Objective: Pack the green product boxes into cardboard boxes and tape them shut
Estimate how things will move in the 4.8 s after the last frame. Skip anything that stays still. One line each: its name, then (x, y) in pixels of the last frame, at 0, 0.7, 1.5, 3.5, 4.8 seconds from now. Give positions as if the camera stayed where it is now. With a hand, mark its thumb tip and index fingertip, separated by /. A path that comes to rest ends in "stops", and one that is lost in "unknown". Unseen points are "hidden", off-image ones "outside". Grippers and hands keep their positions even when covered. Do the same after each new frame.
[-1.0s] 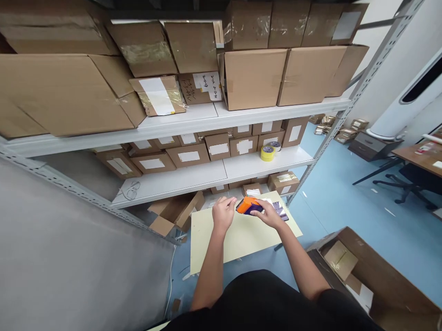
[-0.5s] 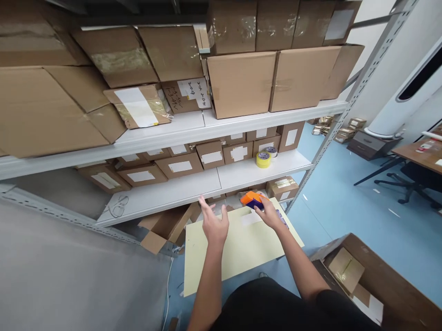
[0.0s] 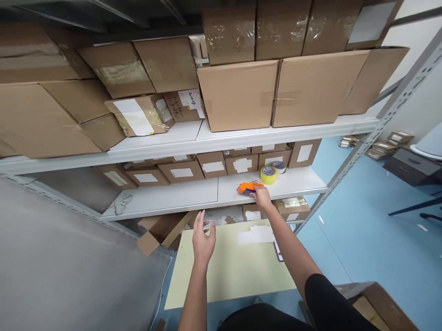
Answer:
green product box: hidden outside outside outside (206, 251)
left hand: (212, 223)/(205, 209) (198, 237)/(189, 228) outside outside (200, 257)/(197, 243)
right hand: (251, 193)/(252, 187) (228, 204)/(227, 199) outside outside (209, 259)/(211, 239)

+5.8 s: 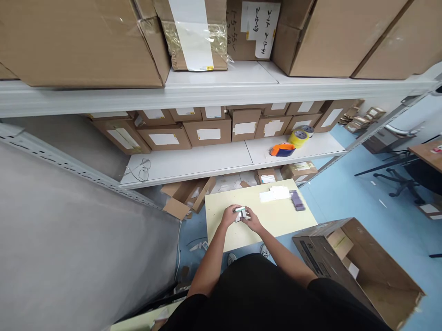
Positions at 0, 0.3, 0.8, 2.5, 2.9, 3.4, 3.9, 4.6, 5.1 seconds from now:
pink tumbler: hidden hidden (244, 212) (251, 198) (250, 199) (248, 200) (255, 195) (254, 191) (251, 193)
left hand: (240, 210)/(241, 207) (236, 202)/(230, 196) (238, 210)/(237, 200) (245, 219)/(238, 202) (242, 208)/(235, 193) (251, 192)/(239, 170) (258, 188)/(234, 163) (256, 189)/(232, 164) (253, 189)/(237, 166)
right hand: (242, 219)/(243, 208) (242, 211)/(243, 208) (250, 205)/(251, 211) (257, 191)/(258, 181) (253, 186)/(254, 176) (254, 212)/(252, 182) (255, 214)/(267, 179) (249, 211)/(267, 179) (251, 211)/(263, 181)

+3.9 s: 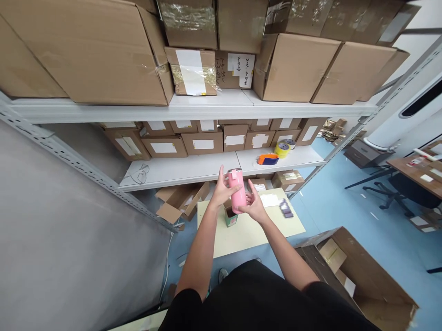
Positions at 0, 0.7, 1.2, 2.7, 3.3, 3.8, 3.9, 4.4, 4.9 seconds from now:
green product box: (231, 218) (231, 218) (231, 218) (233, 213) (232, 213) (231, 213) (232, 213) (217, 211) (207, 204)
left hand: (239, 185)/(221, 165) (238, 186)/(220, 166) (236, 186)/(224, 169) (236, 214)/(236, 211) (231, 213)/(228, 205) (230, 218)/(232, 214) (230, 218)/(232, 214) (213, 209)/(210, 206) (208, 203)/(206, 198)
right hand: (236, 207)/(249, 180) (232, 206)/(249, 179) (234, 206)/(246, 181) (237, 209)/(239, 214) (236, 217)/(233, 211) (237, 213)/(238, 211) (236, 212)/(237, 211) (220, 207)/(219, 208) (212, 207)/(210, 204)

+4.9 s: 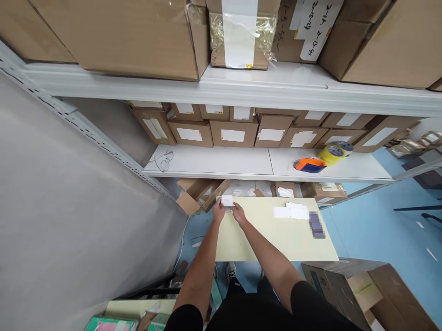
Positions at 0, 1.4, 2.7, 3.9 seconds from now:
left hand: (227, 203)/(227, 196) (287, 210)/(283, 202) (279, 238)/(273, 231) outside
right hand: (231, 207)/(230, 203) (312, 171)/(307, 167) unknown

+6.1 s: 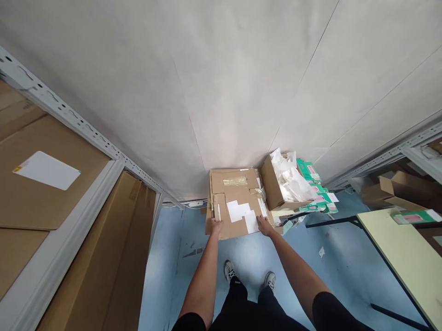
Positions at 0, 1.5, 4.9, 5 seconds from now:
flattened cardboard box with white labels: (237, 202) (245, 217) (264, 198) (268, 197)
right hand: (262, 229)/(257, 216) (272, 234)/(272, 232) (287, 215)/(287, 211) (290, 215)/(291, 211)

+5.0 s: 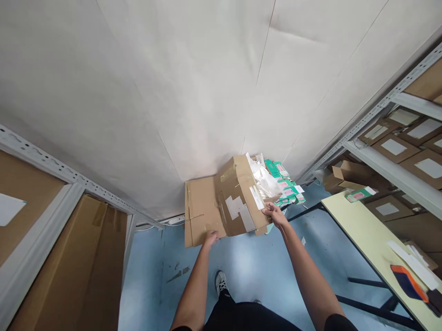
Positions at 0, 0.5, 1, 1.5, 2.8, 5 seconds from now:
flattened cardboard box with white labels: (240, 197) (266, 190) (340, 210) (396, 225) (418, 217) (416, 215)
left hand: (221, 228)/(220, 230) (241, 221)/(240, 214) (299, 222)/(293, 209) (350, 218)/(344, 208) (409, 216)/(407, 210) unknown
right hand: (262, 210)/(263, 206) (304, 215)/(302, 208) (384, 255)/(378, 237) (433, 283)/(428, 265) (386, 239)/(386, 232) outside

